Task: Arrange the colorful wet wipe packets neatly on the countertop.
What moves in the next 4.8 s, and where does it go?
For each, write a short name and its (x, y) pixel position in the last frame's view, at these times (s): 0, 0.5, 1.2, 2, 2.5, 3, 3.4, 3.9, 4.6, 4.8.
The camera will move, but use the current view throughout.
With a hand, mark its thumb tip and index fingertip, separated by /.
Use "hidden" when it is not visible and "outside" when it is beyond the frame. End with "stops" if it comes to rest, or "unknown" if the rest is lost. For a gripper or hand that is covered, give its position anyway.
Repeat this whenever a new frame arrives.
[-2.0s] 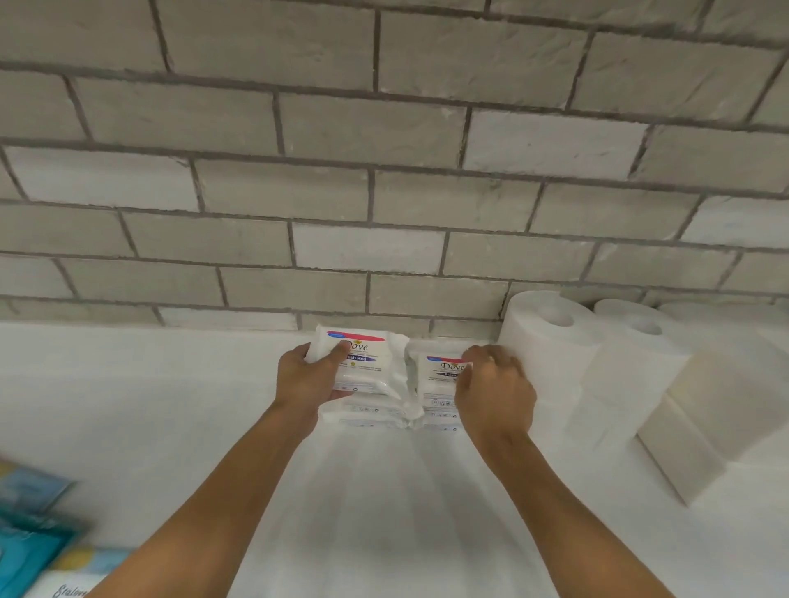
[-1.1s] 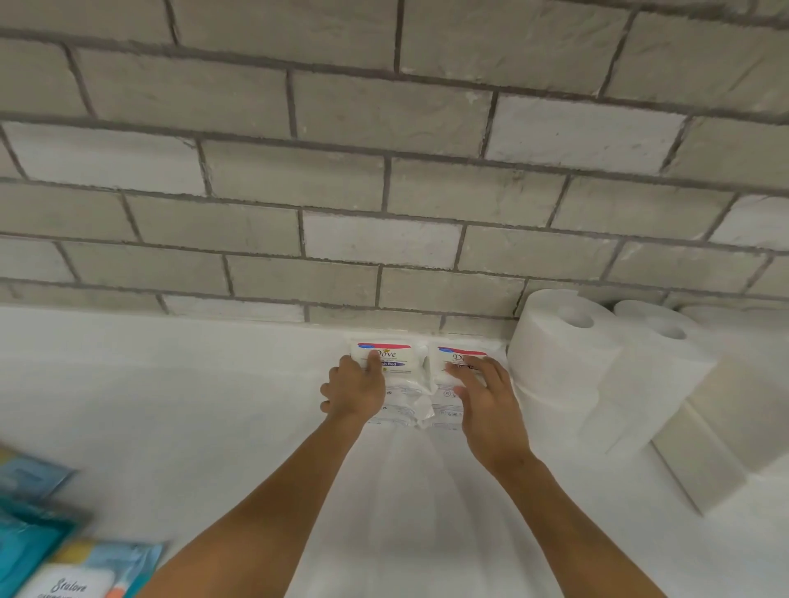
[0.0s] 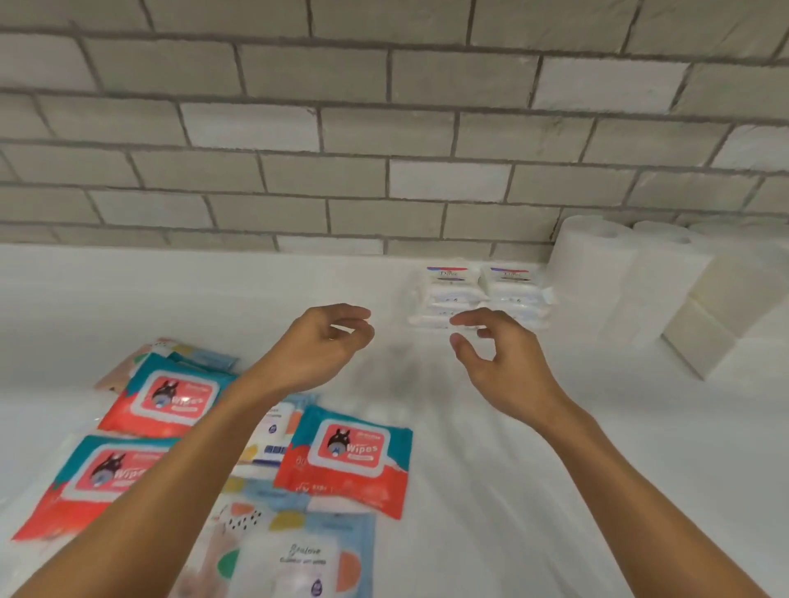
colorful Stalove wipe packet: (286, 552) (286, 552) (272, 585) (206, 512) (115, 457) (133, 465) (126, 458) (140, 427) (199, 323) (215, 304)
colorful Stalove wipe packet: hidden hidden hidden outside outside outside (74, 566) (172, 474) (320, 305) (337, 294)
left hand: (369, 323)/(375, 311) (285, 427)/(297, 404) (238, 513)/(248, 474) (208, 525)/(205, 461) (124, 452)/(92, 439) (135, 455)/(105, 438) (134, 448)/(108, 435) (132, 418)/(142, 406) (201, 327)/(198, 324) (217, 312)/(222, 312)
right hand: (453, 336)/(450, 319) (357, 462)/(357, 444) outside/(301, 491) (215, 498)/(231, 459) (224, 522)/(241, 479) (199, 570)/(252, 462) (217, 545)/(272, 483) (282, 481)/(320, 420) (348, 308)/(395, 273) (364, 295)/(395, 261)

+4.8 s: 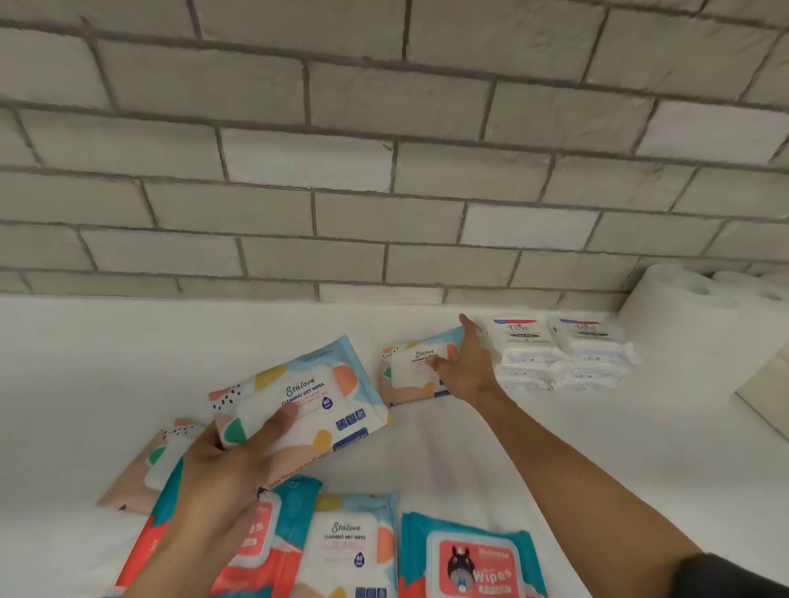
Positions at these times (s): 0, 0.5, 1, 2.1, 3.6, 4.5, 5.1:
colorful Stalove wipe packet: (300, 408) (330, 375) (368, 349) (427, 354) (428, 366) stops
colorful Stalove wipe packet: (422, 367) (424, 365) (440, 362) (425, 394) stops
colorful Stalove wipe packet: (346, 549) (346, 549) (346, 549) (346, 549) (350, 547) (350, 508) (394, 477)
left hand: (298, 415)/(291, 404) (328, 377)/(320, 367) (362, 347)/(352, 341) (406, 375)/(399, 360) (355, 447)/(357, 415) (314, 560)/(309, 504) (322, 515)/(320, 496)
right hand: (431, 356)/(462, 315) (435, 371)/(441, 347) (412, 383)/(414, 366) (440, 369)/(456, 343) (349, 557)/(355, 480) (360, 589)/(357, 486) (412, 571)/(417, 444)

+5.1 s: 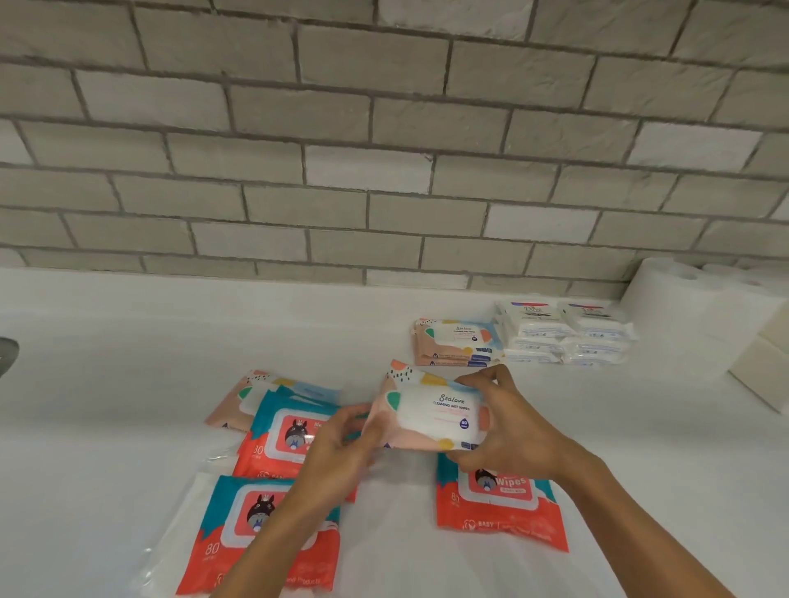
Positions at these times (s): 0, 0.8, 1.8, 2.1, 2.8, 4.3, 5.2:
colorful Stalove wipe packet: (433, 411) (265, 428) (202, 445) (208, 443) (244, 427) (328, 422) (393, 349)
colorful Stalove wipe packet: (259, 398) (259, 398) (260, 383) (273, 364) (377, 334) (434, 392) (482, 290)
left hand: (387, 412)/(383, 404) (261, 430)/(247, 413) (200, 439)/(187, 433) (207, 438)/(194, 431) (241, 427)/(227, 415) (334, 420)/(314, 412) (393, 355)/(382, 345)
right hand: (452, 458)/(454, 375) (315, 355)/(321, 357) (262, 405)/(286, 389) (272, 382)/(290, 366) (384, 353)/(394, 326) (425, 424)/(431, 402) (469, 338)/(471, 336)

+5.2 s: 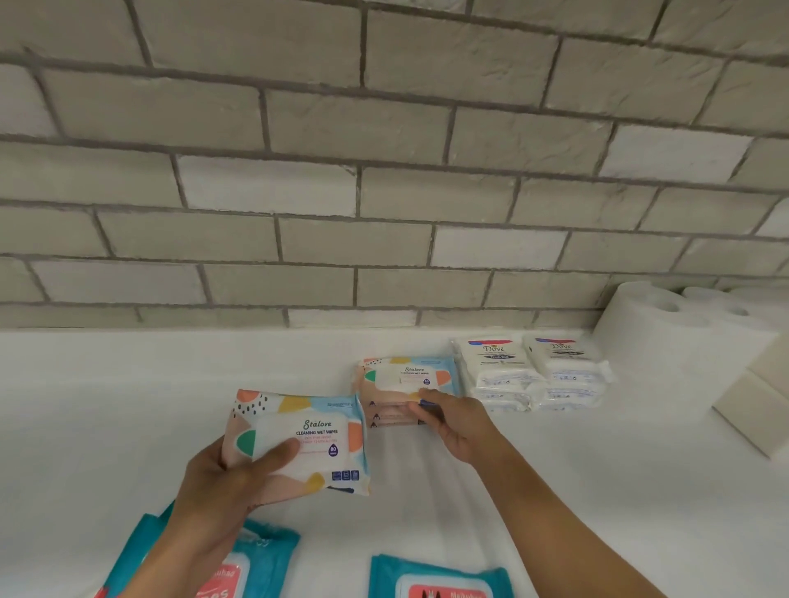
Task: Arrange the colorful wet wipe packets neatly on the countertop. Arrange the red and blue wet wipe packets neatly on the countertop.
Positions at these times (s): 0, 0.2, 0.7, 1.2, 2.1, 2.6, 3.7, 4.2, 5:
colorful Stalove wipe packet: (300, 443) (310, 441) (317, 438) (373, 402) (410, 366) stops
colorful Stalove wipe packet: (408, 381) (408, 377) (425, 372) (425, 372) hidden hidden hidden hidden hidden
red and blue wipe packet: (440, 582) (440, 582) (440, 582) (440, 582) (440, 582) (440, 582) outside outside outside
left hand: (300, 451)/(291, 429) (307, 448)/(297, 426) (314, 444)/(305, 421) (356, 407)/(356, 388) (407, 390)/(387, 370) (408, 387)/(379, 356) outside/(347, 567) outside outside
right hand: (416, 395)/(420, 387) (421, 401)/(429, 395) (424, 402)/(425, 406) (398, 419)/(398, 396) (424, 380)/(434, 359) (421, 431)/(429, 403) outside/(455, 553) outside/(456, 588) outside

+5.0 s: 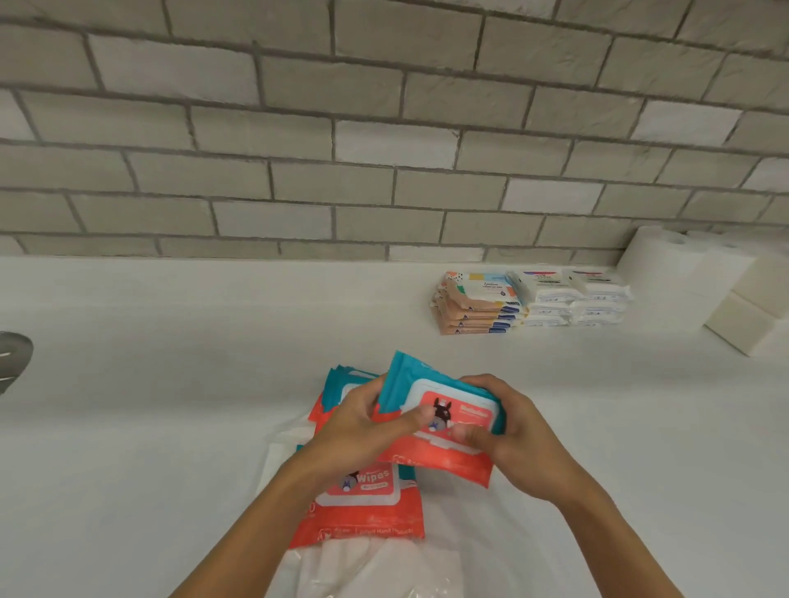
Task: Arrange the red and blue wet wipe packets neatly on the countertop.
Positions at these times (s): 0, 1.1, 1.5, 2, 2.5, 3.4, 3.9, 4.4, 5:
red and blue wipe packet: (440, 417) (286, 425) (273, 437) (269, 440) (267, 425) (313, 329) (325, 313) (341, 308) (363, 301)
red and blue wipe packet: (360, 493) (353, 492) (351, 489) (351, 486) (362, 477) (412, 315) (398, 313) (406, 310) (416, 304)
left hand: (436, 402)/(430, 382) (284, 418)/(276, 402) (270, 431)/(262, 414) (265, 432)/(257, 416) (261, 419)/(255, 402) (310, 318)/(303, 314) (324, 300)/(317, 297) (339, 294)/(333, 290) (360, 284)/(354, 289)
right hand: (448, 424)/(454, 382) (366, 458)/(385, 433) (339, 482)/(381, 434) (342, 477)/(388, 424) (370, 462)/(411, 425) (422, 303)/(441, 290) (415, 304)/(410, 293) (391, 320)/(398, 307) (393, 324)/(400, 303)

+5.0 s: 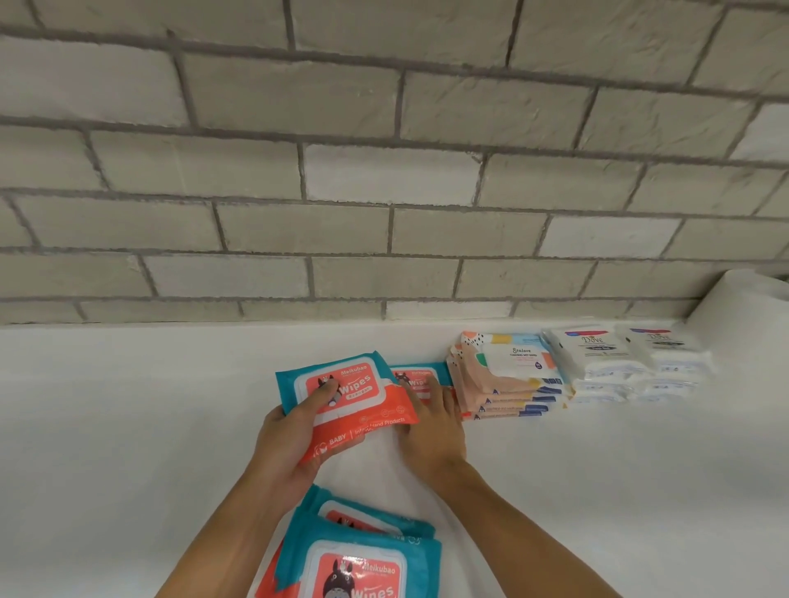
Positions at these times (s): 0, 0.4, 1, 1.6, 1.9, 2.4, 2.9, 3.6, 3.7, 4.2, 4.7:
red and blue wipe packet: (345, 398) (382, 388) (404, 374) (406, 378) (406, 379) (408, 390) stops
red and blue wipe packet: (422, 385) (417, 399) (408, 422) stops
red and blue wipe packet: (357, 570) (357, 570) (357, 570) (357, 570) (357, 570) (357, 570) (355, 588) outside outside outside outside
red and blue wipe packet: (360, 518) (360, 518) (360, 518) (360, 518) (360, 518) (360, 518) (360, 518) (361, 544) (361, 548) (363, 570) (363, 551)
left hand: (339, 380)/(332, 382) (381, 373)/(374, 372) (394, 371)/(362, 356) (399, 372)/(369, 362) (381, 375)/(345, 358) (347, 427)/(332, 394) (318, 561)/(298, 503) outside/(288, 520) outside/(289, 528) outside/(226, 586) outside/(196, 583)
right hand: (390, 410)/(400, 376) (424, 360)/(411, 368) (409, 378)/(420, 356) (409, 393)/(408, 368) (402, 405)/(406, 385) (384, 482)/(392, 461) outside/(378, 532) outside/(376, 549) outside/(370, 556) (368, 522)/(374, 517) (334, 589)/(368, 512)

